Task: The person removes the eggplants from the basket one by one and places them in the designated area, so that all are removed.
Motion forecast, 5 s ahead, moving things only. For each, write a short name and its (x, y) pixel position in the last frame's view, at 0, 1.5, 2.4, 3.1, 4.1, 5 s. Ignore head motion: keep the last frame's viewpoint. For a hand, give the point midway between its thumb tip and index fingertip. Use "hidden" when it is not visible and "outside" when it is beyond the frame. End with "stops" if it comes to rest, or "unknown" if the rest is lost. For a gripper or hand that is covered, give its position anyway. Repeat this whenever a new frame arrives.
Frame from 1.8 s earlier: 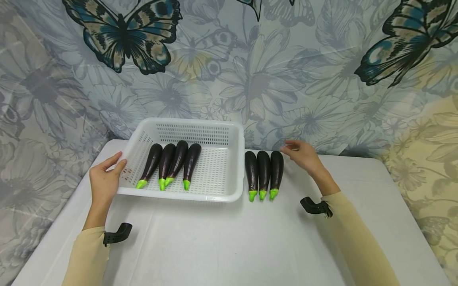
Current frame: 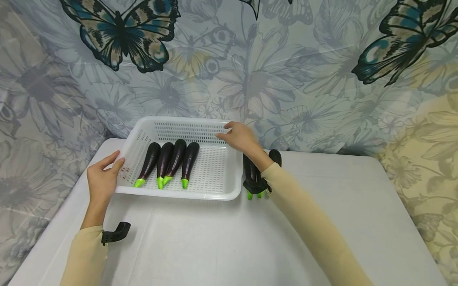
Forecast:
purple eggplant with green stem: (189, 163) (191, 165) (211, 165) (207, 158) (218, 145) (237, 148)
right hand: (227, 131) (201, 152) (211, 151) (207, 143) (215, 128) (237, 130)

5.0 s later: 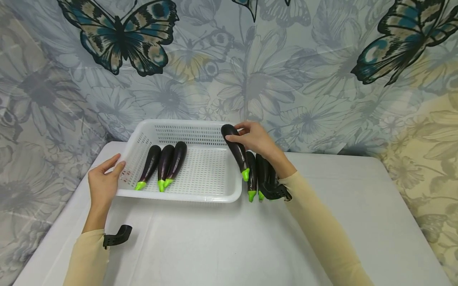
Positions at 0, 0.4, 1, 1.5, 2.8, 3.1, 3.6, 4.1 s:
purple eggplant with green stem: (237, 149) (248, 147) (271, 153) (284, 156) (291, 175) (290, 175) (286, 173) (286, 173)
right hand: (237, 132) (251, 129) (274, 133) (288, 137) (296, 159) (296, 158) (302, 153) (300, 146)

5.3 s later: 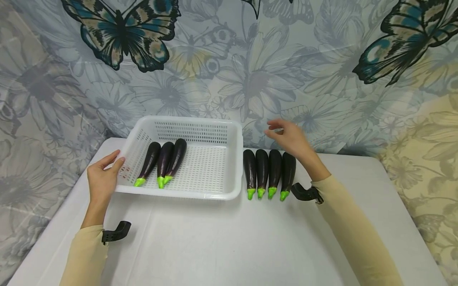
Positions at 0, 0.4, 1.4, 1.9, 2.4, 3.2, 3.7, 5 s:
purple eggplant with green stem: (177, 159) (177, 159) (177, 159) (177, 159) (177, 159) (177, 161) (184, 156) (208, 151)
right hand: (273, 128) (260, 128) (232, 123) (221, 127) (204, 133) (185, 150) (191, 145) (215, 133)

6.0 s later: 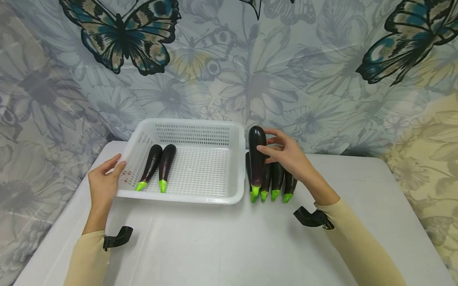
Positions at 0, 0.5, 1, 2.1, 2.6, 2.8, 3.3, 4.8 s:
purple eggplant with green stem: (258, 158) (285, 156) (304, 166) (304, 177) stops
right hand: (268, 138) (299, 137) (316, 149) (316, 163) (320, 158) (325, 153) (323, 141) (256, 117)

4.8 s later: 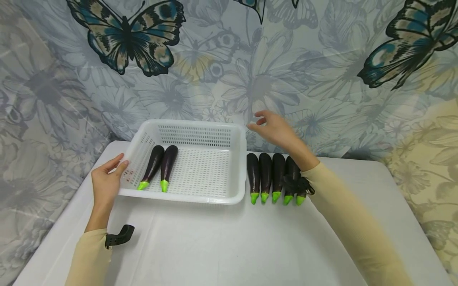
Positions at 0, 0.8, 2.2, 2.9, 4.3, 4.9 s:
purple eggplant with green stem: (168, 166) (168, 166) (169, 166) (183, 164) (186, 141) (200, 146)
right hand: (258, 119) (215, 130) (172, 156) (185, 150) (190, 125) (206, 129)

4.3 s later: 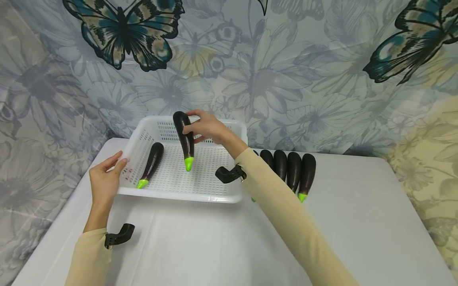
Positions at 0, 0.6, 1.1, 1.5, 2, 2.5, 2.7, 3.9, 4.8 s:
purple eggplant with green stem: (185, 138) (200, 144) (216, 145) (230, 143) (253, 146) (267, 157) (273, 159) (308, 165) (325, 174)
right hand: (189, 122) (206, 126) (223, 128) (237, 127) (262, 131) (277, 141) (284, 143) (321, 150) (338, 161)

